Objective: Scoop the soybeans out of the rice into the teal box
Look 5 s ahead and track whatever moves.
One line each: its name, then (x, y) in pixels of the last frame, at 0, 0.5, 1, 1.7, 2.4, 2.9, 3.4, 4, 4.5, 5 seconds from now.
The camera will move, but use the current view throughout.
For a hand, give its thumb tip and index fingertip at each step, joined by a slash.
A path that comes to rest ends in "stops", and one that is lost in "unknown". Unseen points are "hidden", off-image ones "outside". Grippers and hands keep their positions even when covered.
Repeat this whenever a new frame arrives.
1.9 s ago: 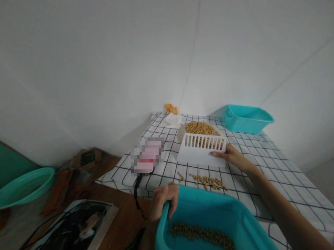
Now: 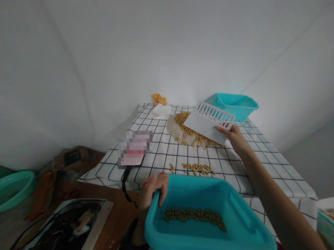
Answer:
white slotted plastic scraper: (210, 123) (211, 123) (210, 125) (207, 128) (208, 129) (210, 132) (232, 148) (230, 151) (218, 157) (215, 156)
teal plastic box with soybeans: (204, 215) (200, 207) (199, 208) (199, 209) (201, 212) (202, 214) (203, 215) (205, 217) stops
right hand: (216, 127)/(216, 126) (218, 125)/(217, 126) (216, 127)/(215, 127) (215, 129)/(214, 128) (216, 131)/(214, 129) (220, 135)/(217, 133) (241, 151)/(237, 149) (240, 155)/(235, 152) (230, 162)/(224, 157) (226, 162)/(219, 154)

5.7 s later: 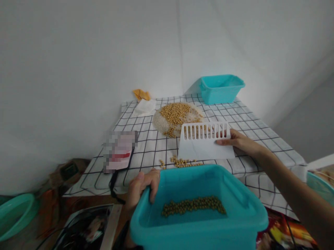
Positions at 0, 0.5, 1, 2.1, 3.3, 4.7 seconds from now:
white slotted plastic scraper: (206, 140) (205, 144) (208, 139) (189, 145) (195, 140) (196, 132)
teal plastic box with soybeans: (197, 206) (198, 206) (199, 206) (198, 205) (198, 206) (191, 206)
small bunch of loose soybeans: (183, 163) (184, 164) (183, 165) (182, 166) (192, 165) (191, 165)
left hand: (142, 170)/(150, 206) (143, 171)/(152, 205) (143, 169)/(151, 206) (143, 171)/(150, 207) (143, 172)/(150, 207) (135, 177)/(145, 211)
right hand: (216, 144)/(211, 140) (215, 146)/(208, 143) (217, 142)/(210, 136) (199, 147)/(193, 141) (204, 140)/(199, 135) (203, 134)/(201, 131)

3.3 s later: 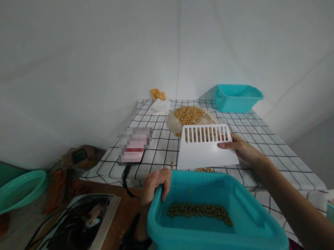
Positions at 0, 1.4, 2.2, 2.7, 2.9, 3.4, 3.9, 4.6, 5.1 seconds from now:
white slotted plastic scraper: (207, 146) (209, 138) (185, 143) (182, 145) (177, 145) (172, 135) (195, 135) (229, 137) (211, 148)
teal plastic box with soybeans: (209, 212) (201, 211) (190, 210) (187, 210) (186, 210) (183, 207) (184, 208) (208, 209) (209, 211)
left hand: (157, 168)/(160, 204) (150, 172)/(154, 206) (141, 170)/(142, 206) (138, 169)/(138, 206) (138, 169)/(139, 205) (136, 170)/(140, 205) (138, 169)/(138, 206) (161, 170)/(161, 205) (160, 170)/(162, 206)
right hand: (217, 147)/(212, 141) (216, 141)/(213, 137) (195, 146)/(190, 141) (191, 147)/(185, 141) (188, 147)/(182, 142) (184, 137)/(180, 135) (205, 136)/(201, 134) (237, 141)/(233, 139) (222, 152)/(218, 151)

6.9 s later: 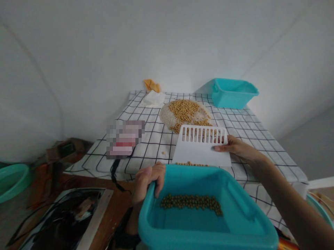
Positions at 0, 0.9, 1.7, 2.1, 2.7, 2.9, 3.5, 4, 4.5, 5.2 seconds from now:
white slotted plastic scraper: (202, 145) (202, 146) (202, 146) (204, 141) (202, 146) (204, 145) (197, 135) (187, 143) (203, 140) (203, 145)
teal plastic box with soybeans: (201, 206) (201, 206) (201, 205) (199, 204) (200, 205) (200, 205) (199, 203) (193, 203) (194, 204) (195, 205)
right hand: (214, 150)/(207, 146) (214, 151)/(208, 148) (215, 151)/(206, 146) (214, 146)/(209, 141) (213, 151)/(206, 144) (215, 151)/(207, 142) (205, 140)/(202, 136) (198, 148)/(189, 140) (214, 144)/(206, 137) (214, 149)/(206, 144)

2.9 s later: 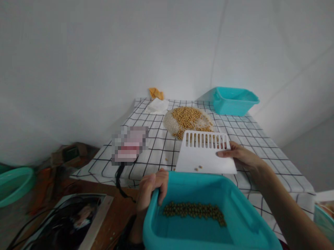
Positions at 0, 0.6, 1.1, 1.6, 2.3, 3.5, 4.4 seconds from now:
white slotted plastic scraper: (206, 152) (199, 141) (189, 149) (206, 147) (205, 152) stops
teal plastic box with soybeans: (203, 213) (202, 212) (196, 211) stops
right hand: (218, 158)/(209, 149) (207, 147)/(204, 143) (201, 154)/(192, 146) (216, 151)/(208, 144) (216, 156)/(209, 151) stops

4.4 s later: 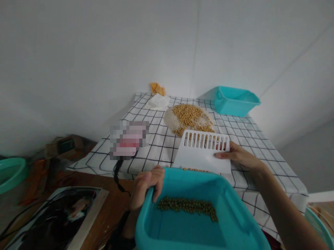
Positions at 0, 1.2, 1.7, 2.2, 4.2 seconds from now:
white slotted plastic scraper: (204, 151) (197, 140) (197, 147) (199, 140) (284, 170)
right hand: (217, 157)/(210, 150) (207, 146)/(202, 141) (206, 149)/(200, 141) (209, 142)/(204, 136) (272, 179)/(271, 181)

